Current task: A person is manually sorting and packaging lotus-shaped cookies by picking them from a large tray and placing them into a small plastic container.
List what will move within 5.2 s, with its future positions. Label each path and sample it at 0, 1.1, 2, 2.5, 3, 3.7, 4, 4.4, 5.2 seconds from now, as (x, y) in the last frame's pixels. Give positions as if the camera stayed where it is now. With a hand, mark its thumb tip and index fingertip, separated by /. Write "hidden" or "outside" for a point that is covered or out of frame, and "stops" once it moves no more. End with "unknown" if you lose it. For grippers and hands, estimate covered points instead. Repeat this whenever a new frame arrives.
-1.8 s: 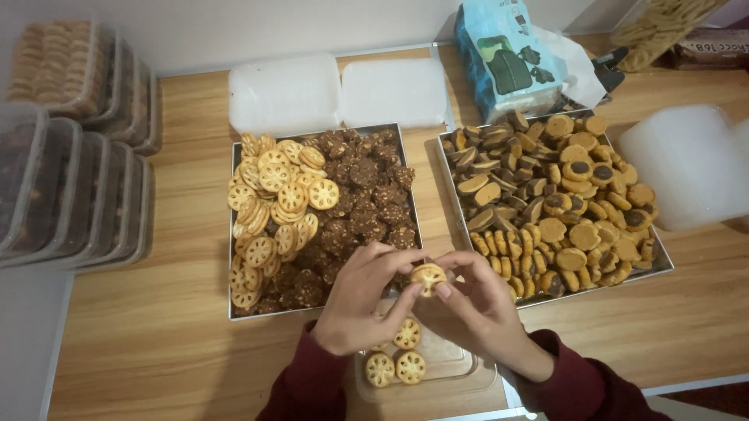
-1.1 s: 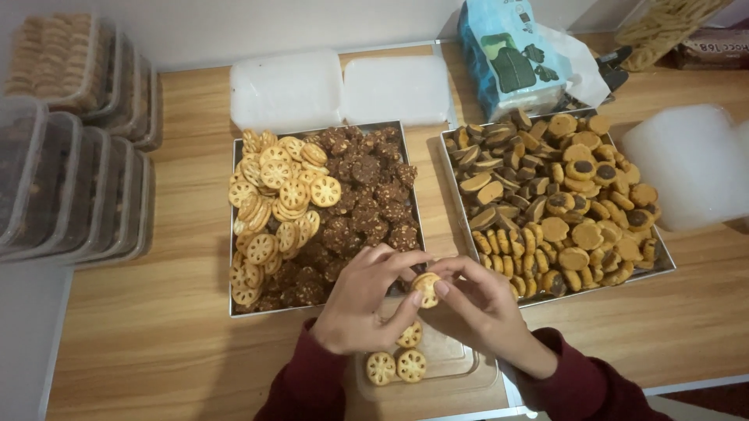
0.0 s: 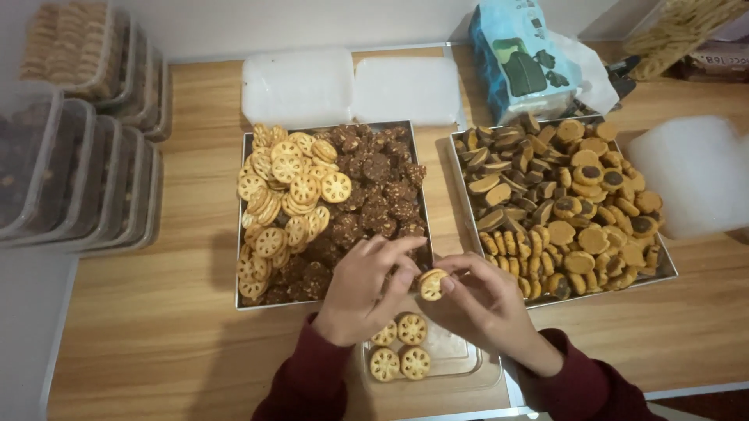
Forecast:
lotus-shaped sandwich cookie: (434, 284) (436, 321) (444, 365) stops
left hand: (410, 266)/(425, 241) (366, 241)/(379, 247) (351, 240)/(375, 248) (338, 237)/(364, 247) (287, 230)/(322, 231) (289, 230)/(325, 231) (290, 231)/(326, 232) (283, 231)/(320, 231) (161, 235)/(170, 225)
right hand: (444, 286)/(434, 267) (442, 322)/(430, 309) (440, 344)/(426, 344) (441, 335)/(429, 333) (440, 334)/(430, 335) (439, 347)/(425, 344) (450, 345)/(422, 351) (446, 332)/(431, 333) (453, 324)/(423, 321)

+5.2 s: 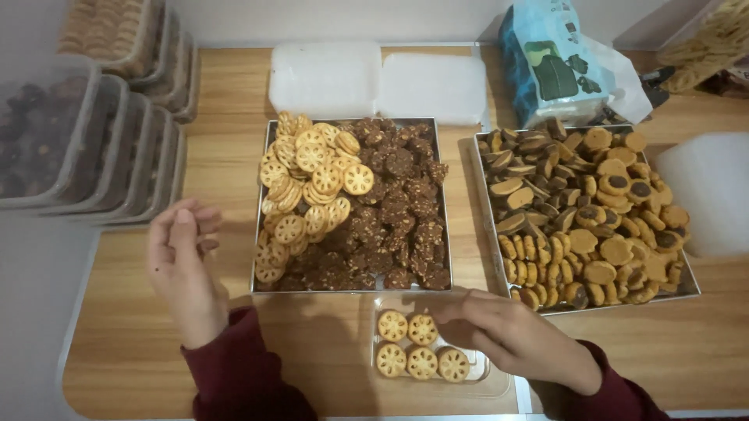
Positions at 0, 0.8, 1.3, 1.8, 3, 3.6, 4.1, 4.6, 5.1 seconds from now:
lotus-shaped sandwich cookie: (281, 191) (281, 191) (281, 191) (281, 189) (453, 281) (463, 288) stops
left hand: (185, 214)/(195, 206) (257, 213)/(271, 207) (264, 223)/(282, 205) (270, 227)/(283, 198) (440, 290)/(440, 255) (450, 296)/(453, 279) (452, 298)/(453, 284) stops
right hand: (468, 324)/(438, 320) (476, 316)/(443, 316) (477, 315)/(443, 316) (475, 317)/(444, 316) (464, 309)/(470, 263) (466, 306)/(464, 275) (467, 302)/(463, 278) stops

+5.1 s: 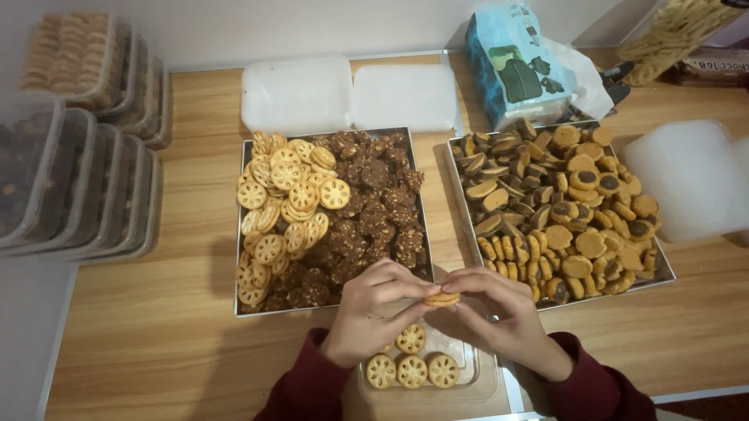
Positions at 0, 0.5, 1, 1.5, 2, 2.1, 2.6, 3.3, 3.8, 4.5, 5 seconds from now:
left hand: (435, 308)/(438, 289) (436, 308)/(440, 289) (439, 312)/(442, 299) (442, 328)/(443, 296) (440, 317)/(435, 296) (441, 321)/(437, 294) (439, 314)/(434, 297) (436, 320)/(436, 290) (434, 309)/(432, 291) stops
right hand: (450, 307)/(443, 289) (450, 307)/(444, 291) (446, 309)/(442, 289) (445, 315)/(439, 293) (442, 314)/(442, 294) (445, 314)/(444, 295) (444, 314)/(442, 297) (440, 316)/(437, 297) (437, 318)/(432, 294) (444, 307)/(447, 285) (443, 306)/(448, 280)

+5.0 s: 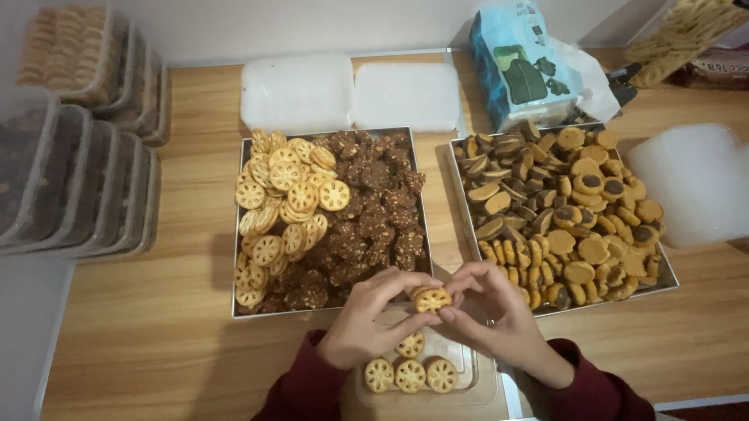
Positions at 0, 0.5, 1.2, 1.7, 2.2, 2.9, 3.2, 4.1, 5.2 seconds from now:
lotus-shaped sandwich cookie: (432, 299) (434, 291) (436, 296) (434, 292) (436, 290) (437, 301) (433, 321) (438, 338) (437, 341)
left hand: (437, 319)/(440, 284) (429, 305)/(434, 281) (421, 302)/(435, 279) (420, 303)/(435, 277) (429, 307)/(434, 278) (417, 300)/(423, 271) (393, 282)/(405, 269) (388, 284)/(400, 278) (383, 282)/(395, 279)
right hand: (444, 311)/(450, 285) (449, 310)/(448, 286) (445, 312)/(444, 277) (448, 308)/(446, 289) (451, 304)/(448, 280) (450, 308)/(443, 290) (444, 324)/(436, 310) (447, 335)/(426, 319) (441, 330)/(429, 318)

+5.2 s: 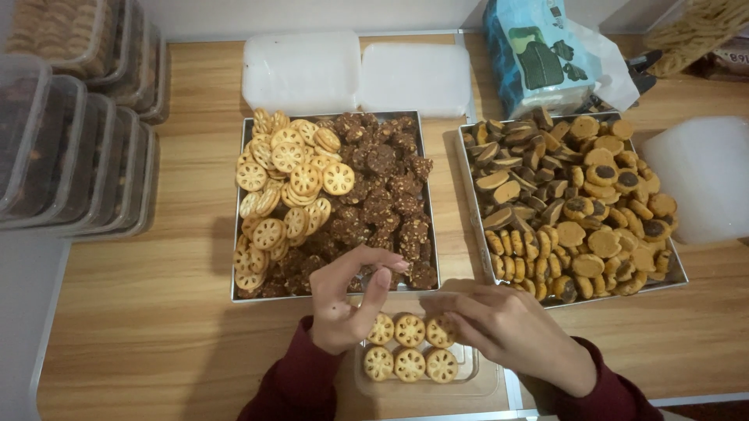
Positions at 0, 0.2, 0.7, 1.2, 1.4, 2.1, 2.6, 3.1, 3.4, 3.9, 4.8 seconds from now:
lotus-shaped sandwich cookie: (296, 222) (296, 222) (296, 222) (296, 222) (296, 222) (296, 222) (281, 229) (277, 231) (268, 236) (407, 274) (450, 293)
left hand: (389, 270)/(400, 266) (387, 271)/(398, 266) (386, 270)/(398, 266) (337, 258)/(346, 244) (296, 242)/(295, 227) (318, 250)/(296, 211) (299, 239)/(292, 220) (292, 232)/(289, 218) (294, 228)/(283, 211) (401, 280)/(403, 265) (445, 312)/(441, 271)
right hand: (446, 320)/(434, 308) (451, 317)/(440, 307) (448, 320)/(425, 297) (483, 293)/(469, 282) (478, 289)/(469, 277) (475, 290)/(467, 280) (474, 292)/(465, 281) (478, 292)/(470, 283) (477, 291)/(469, 284) (458, 307)/(451, 283) (461, 302)/(452, 291)

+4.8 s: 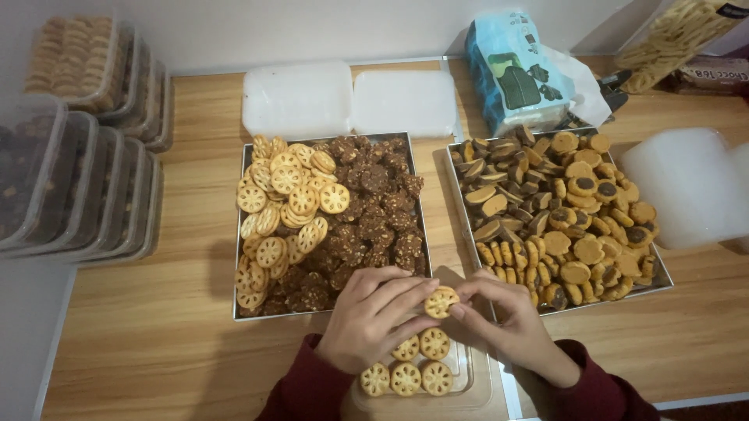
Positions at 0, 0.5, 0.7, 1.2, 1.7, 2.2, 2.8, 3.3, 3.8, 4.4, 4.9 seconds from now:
lotus-shaped sandwich cookie: (441, 302) (439, 309) (440, 310) (444, 308) (439, 314) (437, 313) (435, 317) (440, 309) stops
left hand: (439, 322)/(433, 282) (438, 323)/(436, 291) (439, 327)/(433, 293) (443, 336)/(432, 290) (440, 328)/(442, 298) (444, 330)/(444, 297) (446, 336)/(440, 299) (446, 338)/(436, 294) (427, 315)/(429, 295) (433, 318)/(433, 295) (433, 318)/(432, 302)
right hand: (454, 312)/(445, 302) (444, 325)/(438, 311) (444, 324)/(438, 313) (451, 315)/(444, 303) (443, 328)/(436, 308) (441, 326)/(433, 310) (442, 325)/(434, 311) (443, 323)/(440, 302) (442, 326)/(439, 304) stops

